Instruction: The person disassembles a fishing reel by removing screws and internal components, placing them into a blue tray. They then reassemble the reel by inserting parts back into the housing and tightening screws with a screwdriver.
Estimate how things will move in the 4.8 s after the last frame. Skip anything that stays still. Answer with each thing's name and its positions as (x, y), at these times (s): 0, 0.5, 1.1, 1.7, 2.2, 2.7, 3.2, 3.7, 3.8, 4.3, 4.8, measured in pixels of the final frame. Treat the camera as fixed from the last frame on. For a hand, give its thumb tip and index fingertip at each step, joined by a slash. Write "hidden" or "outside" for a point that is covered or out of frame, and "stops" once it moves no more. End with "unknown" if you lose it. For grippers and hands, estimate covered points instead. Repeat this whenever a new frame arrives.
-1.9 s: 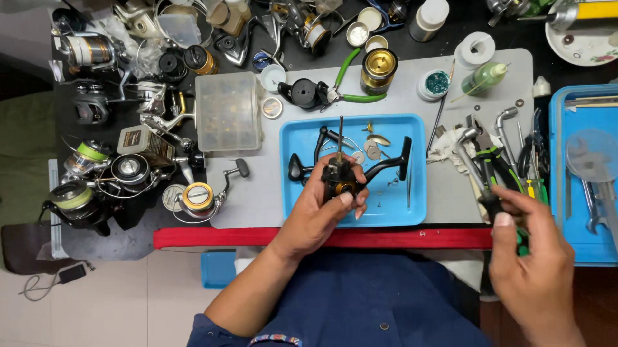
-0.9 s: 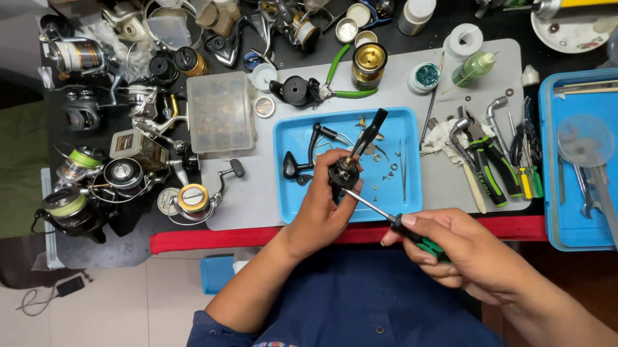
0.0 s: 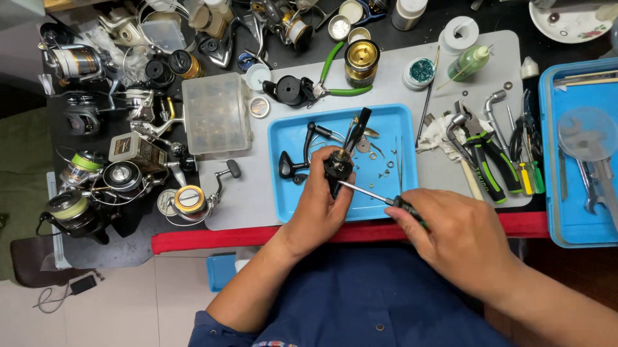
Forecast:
black fishing reel body: (339, 166) (335, 161) (332, 161) (328, 152) (330, 146) (330, 141) (329, 144) (330, 151) (330, 151) (327, 160) (329, 167)
screwdriver with green and black handle: (396, 202) (393, 199) (393, 195) (389, 181) (396, 176) (398, 172) (397, 169) (396, 182) (396, 180) (395, 185) (397, 194)
left hand: (352, 178)/(345, 155) (348, 170)/(339, 150) (348, 171)/(337, 149) (343, 162)/(331, 139) (344, 160)/(332, 131) (344, 153)/(332, 123) (343, 157)/(331, 128) (343, 164)/(332, 133) (343, 162)/(331, 133) (339, 172)/(331, 143) (343, 172)/(331, 154)
right hand: (389, 216)/(404, 208) (380, 209)/(407, 209) (381, 202)/(401, 194) (382, 196)/(407, 190) (388, 187)/(412, 178) (396, 181)/(411, 161) (395, 179)/(416, 163) (407, 189)/(407, 174) (389, 193)/(413, 164) (396, 196)/(407, 175) (402, 205)/(414, 186)

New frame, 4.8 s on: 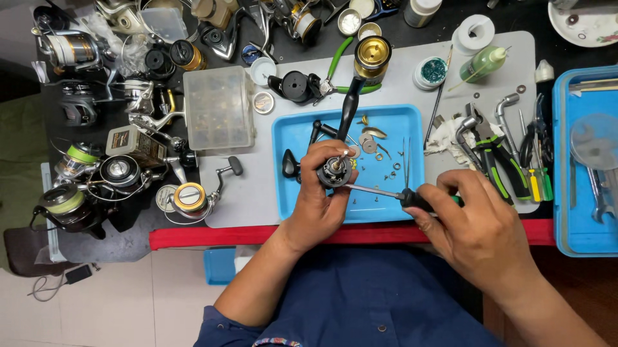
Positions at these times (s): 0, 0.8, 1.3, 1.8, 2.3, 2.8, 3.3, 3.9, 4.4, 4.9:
black fishing reel body: (337, 168) (338, 165) (352, 167) (324, 159) (293, 160) (319, 172) (331, 174) (334, 172) (331, 173) (330, 175)
screwdriver with green and black handle: (406, 198) (409, 196) (404, 203) (410, 185) (404, 189) (391, 202) (395, 201) (398, 199) (396, 192) (398, 191)
left hand: (351, 174)/(341, 155) (351, 176)/(340, 145) (365, 189)/(350, 141) (338, 176)/(329, 144) (297, 168)/(289, 155) (342, 174)/(332, 135) (353, 175)/(345, 138) (352, 172)/(346, 136) (349, 172)/(342, 136) (349, 173)/(338, 139)
right hand: (410, 209)/(424, 190) (423, 204)/(428, 189) (371, 197)/(376, 187) (387, 184)/(390, 183) (405, 206)/(400, 185) (394, 222)/(398, 195) (402, 215)/(399, 206) (394, 204)/(403, 178) (395, 196)/(406, 184) (385, 196)/(408, 196)

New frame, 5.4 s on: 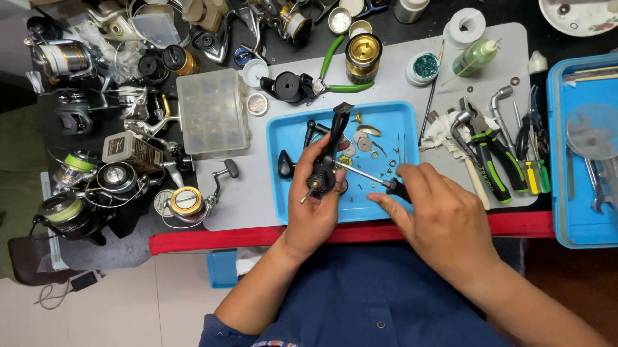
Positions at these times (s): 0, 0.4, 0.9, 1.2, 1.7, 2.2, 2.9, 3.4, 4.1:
right hand: (370, 199)/(402, 177) (367, 199)/(405, 172) (379, 191)/(400, 195) (368, 193)/(395, 170) (377, 189)/(398, 192) (371, 190)/(400, 196) (382, 186)/(402, 188) (392, 195)/(398, 176) (388, 187)/(404, 171)

